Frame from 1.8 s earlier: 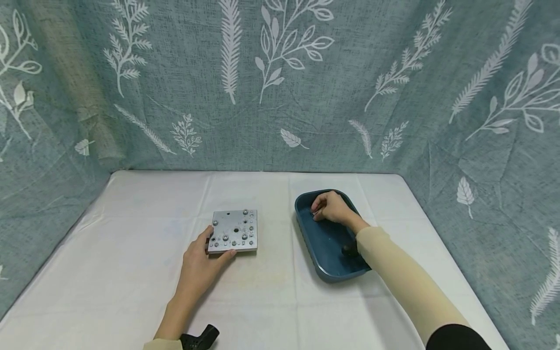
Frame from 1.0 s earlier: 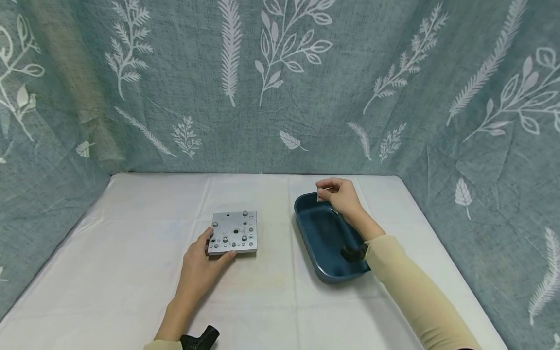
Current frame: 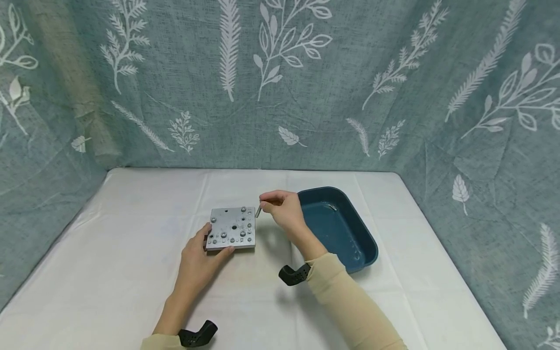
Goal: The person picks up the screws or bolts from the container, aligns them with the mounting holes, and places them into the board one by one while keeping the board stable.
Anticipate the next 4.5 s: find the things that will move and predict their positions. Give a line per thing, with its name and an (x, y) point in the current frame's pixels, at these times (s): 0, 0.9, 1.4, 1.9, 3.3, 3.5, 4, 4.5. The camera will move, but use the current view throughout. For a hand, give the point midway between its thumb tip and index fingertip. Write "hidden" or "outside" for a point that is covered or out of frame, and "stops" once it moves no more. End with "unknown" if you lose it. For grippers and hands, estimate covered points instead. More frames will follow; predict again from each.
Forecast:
silver metal bolt: (259, 210) (237, 222) (234, 226) hidden (235, 227) stops
right hand: (250, 201) (233, 213) (225, 221) (224, 224) (282, 184) (310, 185) (317, 196) (315, 199)

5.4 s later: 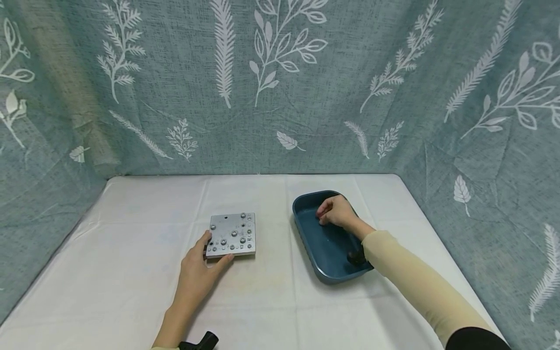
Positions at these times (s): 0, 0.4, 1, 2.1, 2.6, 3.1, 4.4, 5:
silver metal bolt: (322, 216) (322, 218) (319, 220) (273, 211) (229, 225) (211, 235) (209, 241) hidden
right hand: (308, 217) (308, 218) (305, 219) (263, 206) (220, 220) (206, 231) (203, 239) (205, 239)

